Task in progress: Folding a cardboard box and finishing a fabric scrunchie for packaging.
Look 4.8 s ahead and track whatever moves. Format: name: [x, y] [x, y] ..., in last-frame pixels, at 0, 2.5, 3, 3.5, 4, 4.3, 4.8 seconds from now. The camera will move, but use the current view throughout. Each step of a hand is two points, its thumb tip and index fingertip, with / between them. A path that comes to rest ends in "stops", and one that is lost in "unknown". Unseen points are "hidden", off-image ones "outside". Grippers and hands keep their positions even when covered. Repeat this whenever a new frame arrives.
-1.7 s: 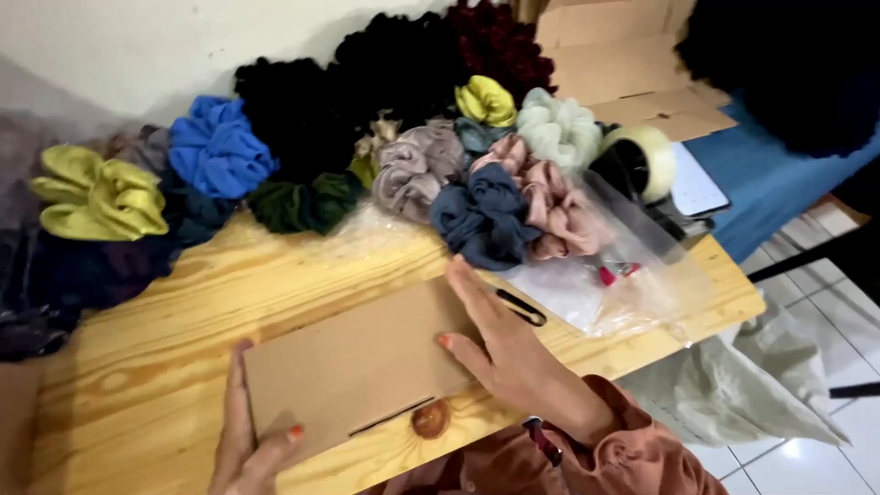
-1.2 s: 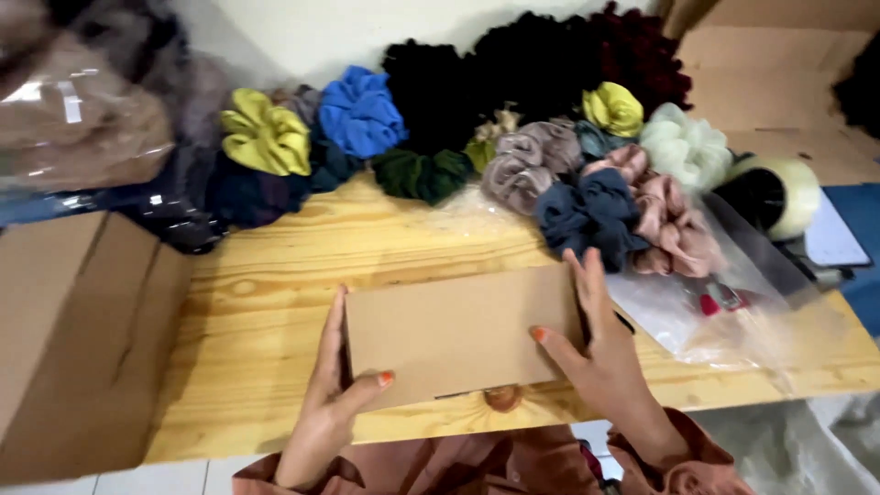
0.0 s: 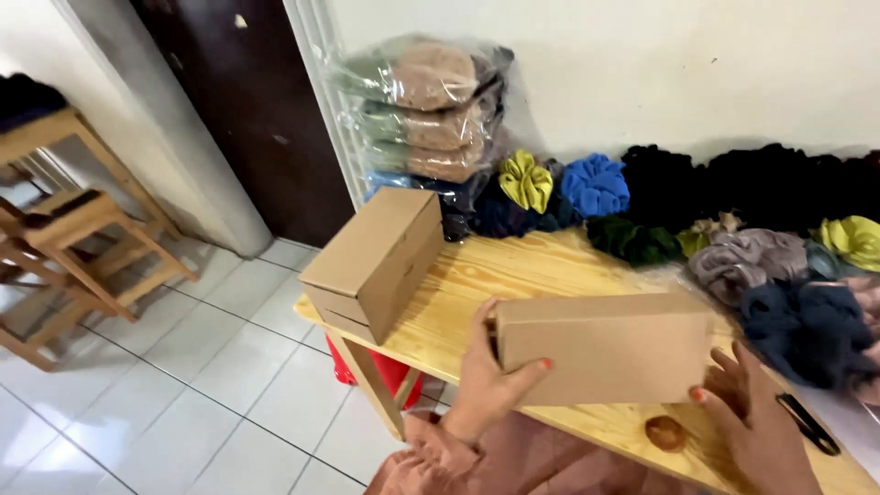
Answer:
brown cardboard box: [605, 348] [369, 214] [371, 215] [410, 231] [540, 359] [533, 358] [532, 361]
left hand: [547, 363]/[498, 299] [380, 282]/[279, 235] [379, 281]/[305, 231] [379, 310]/[333, 259] [480, 394]/[462, 332] stops

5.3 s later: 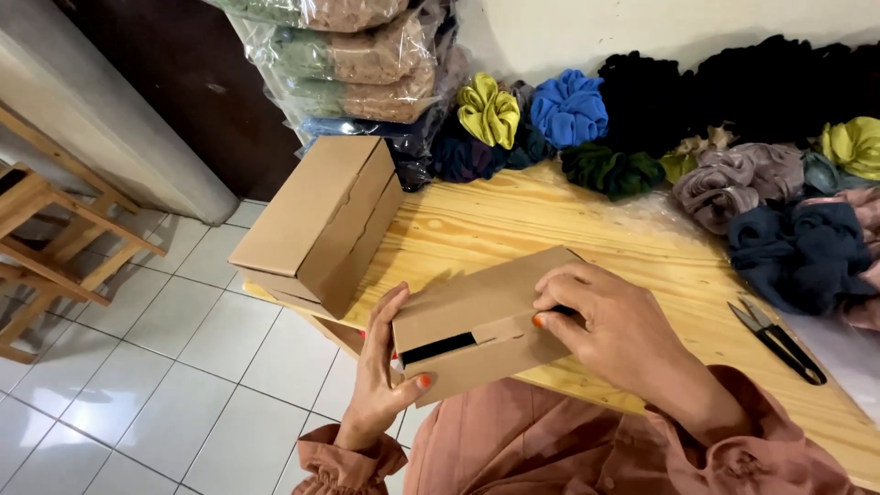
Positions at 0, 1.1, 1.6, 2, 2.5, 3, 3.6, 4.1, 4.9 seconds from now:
brown cardboard box: [488, 323] [471, 309] [476, 299] [473, 295] [476, 289] [494, 284] [497, 281] [492, 274] [494, 274]
left hand: [432, 374]/[408, 294] [409, 325]/[385, 271] [476, 368]/[449, 314] [446, 337]/[445, 300] [445, 327]/[446, 289] [451, 323]/[445, 282] [459, 321]/[448, 276] [460, 321]/[444, 275] [436, 316]/[452, 267]
right hand: [542, 312]/[543, 318] [509, 279]/[501, 269] [505, 268]/[502, 267] [505, 266]/[498, 259] [503, 263]/[501, 257] [527, 243]/[503, 243] [530, 242]/[511, 243] [524, 232]/[513, 234] [524, 237]/[514, 241]

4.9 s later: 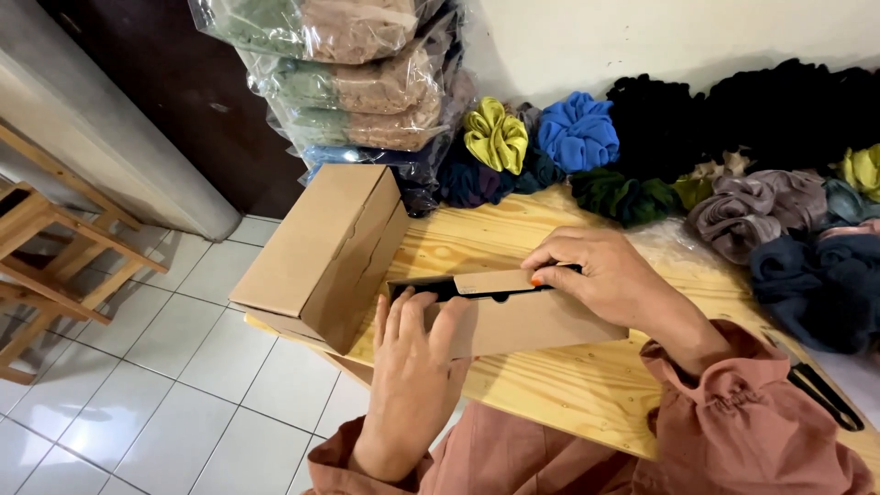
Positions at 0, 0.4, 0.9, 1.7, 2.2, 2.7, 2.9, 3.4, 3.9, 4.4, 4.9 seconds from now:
brown cardboard box: [505, 309] [505, 312] [506, 313] [495, 321] [491, 324] [491, 323] [491, 325] [516, 308] [517, 312] stops
left hand: [445, 353]/[461, 303] [454, 352]/[464, 295] [449, 352]/[459, 303] [453, 359]/[452, 316] [459, 358]/[457, 325] [452, 368]/[458, 328] [454, 362]/[457, 330] [470, 359]/[457, 350] [471, 366]/[459, 335] [467, 370]/[430, 306] [440, 360]/[419, 312]
right hand: [535, 270]/[525, 274] [533, 276]/[526, 278] [534, 281]/[531, 286] [508, 297]/[511, 305] [494, 310]/[519, 312] [484, 318]/[523, 318] [485, 321]/[513, 312] [490, 341]/[501, 342] [526, 387]/[505, 339] [577, 370]/[592, 293] [602, 361]/[589, 317]

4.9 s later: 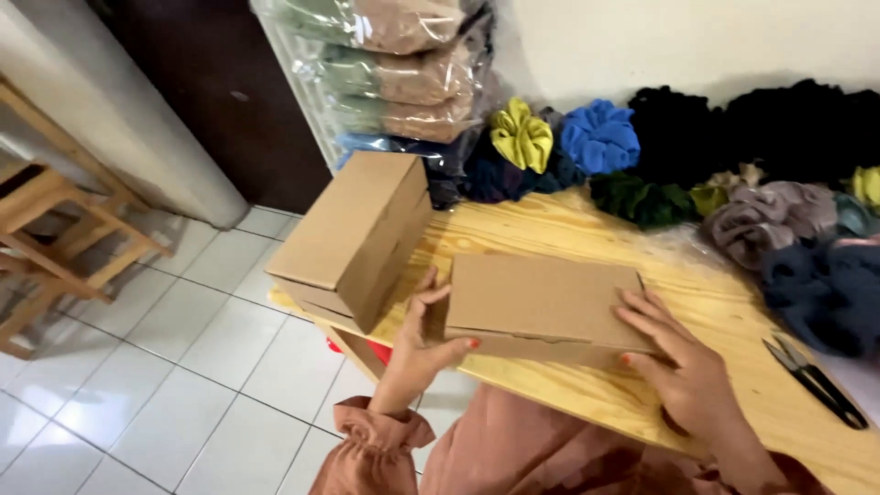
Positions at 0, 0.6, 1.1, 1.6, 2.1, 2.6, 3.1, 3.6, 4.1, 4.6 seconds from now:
brown cardboard box: [545, 305] [560, 325] [343, 197] [343, 197] [349, 201] [571, 342] [572, 315] [575, 315] [579, 313] [587, 311]
left hand: [468, 342]/[450, 295] [509, 376]/[484, 300] [338, 287]/[248, 262] [342, 252]/[269, 238] [340, 260]/[278, 242] [513, 365]/[481, 303] [518, 353]/[495, 293] [522, 355]/[499, 293] [518, 350]/[529, 347] [571, 339]/[564, 296]
right hand: [626, 351]/[614, 309] [630, 366]/[627, 303] [613, 371]/[609, 320] [613, 372]/[606, 338] [611, 372]/[601, 349] [665, 350]/[662, 299] [611, 333]/[604, 318] [606, 341]/[603, 324] [608, 356]/[600, 338] [614, 381]/[600, 340]

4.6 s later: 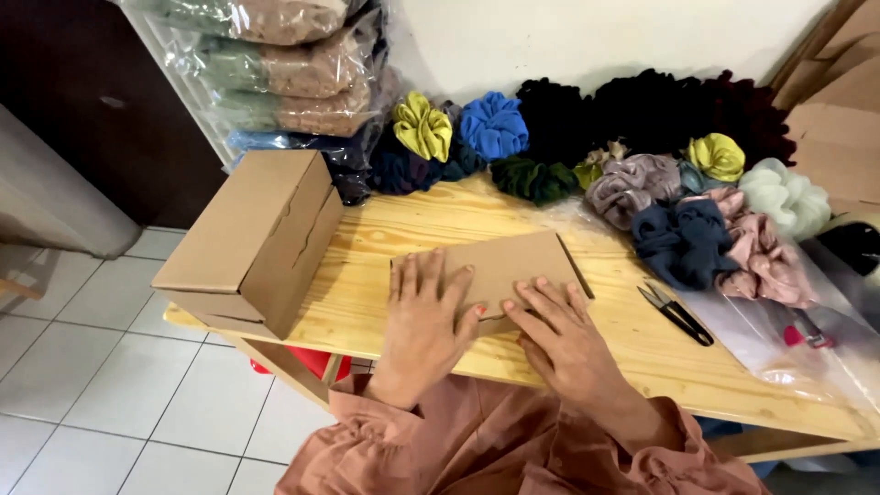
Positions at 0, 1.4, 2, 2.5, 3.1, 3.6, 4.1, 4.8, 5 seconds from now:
left hand: [479, 307]/[470, 269] [433, 304]/[383, 260] stops
right hand: [521, 340]/[505, 304] [552, 288]/[563, 255] stops

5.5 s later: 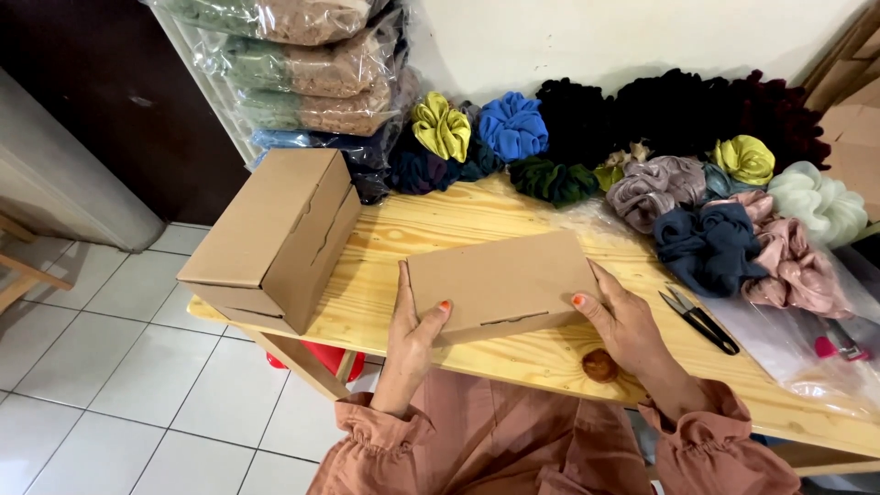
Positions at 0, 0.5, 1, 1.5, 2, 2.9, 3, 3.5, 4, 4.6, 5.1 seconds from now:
brown cardboard box: [500, 285] [500, 285] [500, 284] [500, 284] [503, 286] [506, 295] [507, 294] [513, 294] [512, 296] [508, 298] [373, 221]
left hand: [446, 309]/[400, 261] [448, 310]/[403, 262] [448, 309]/[403, 261] [446, 310]/[401, 262] [466, 347]/[399, 263] [466, 358]/[449, 298] [467, 357]/[449, 297] [469, 368]/[449, 298] [463, 367]/[450, 302] [460, 363]/[448, 302] [338, 329]/[289, 263]
right hand: [575, 294]/[584, 259] [575, 294]/[584, 259] [574, 293]/[583, 258] [574, 293]/[584, 259] [578, 294]/[582, 261] [583, 298]/[590, 249] [575, 306]/[577, 260] [484, 374]/[468, 327] [495, 371]/[479, 321] [591, 327]/[611, 273] [592, 333]/[601, 285]

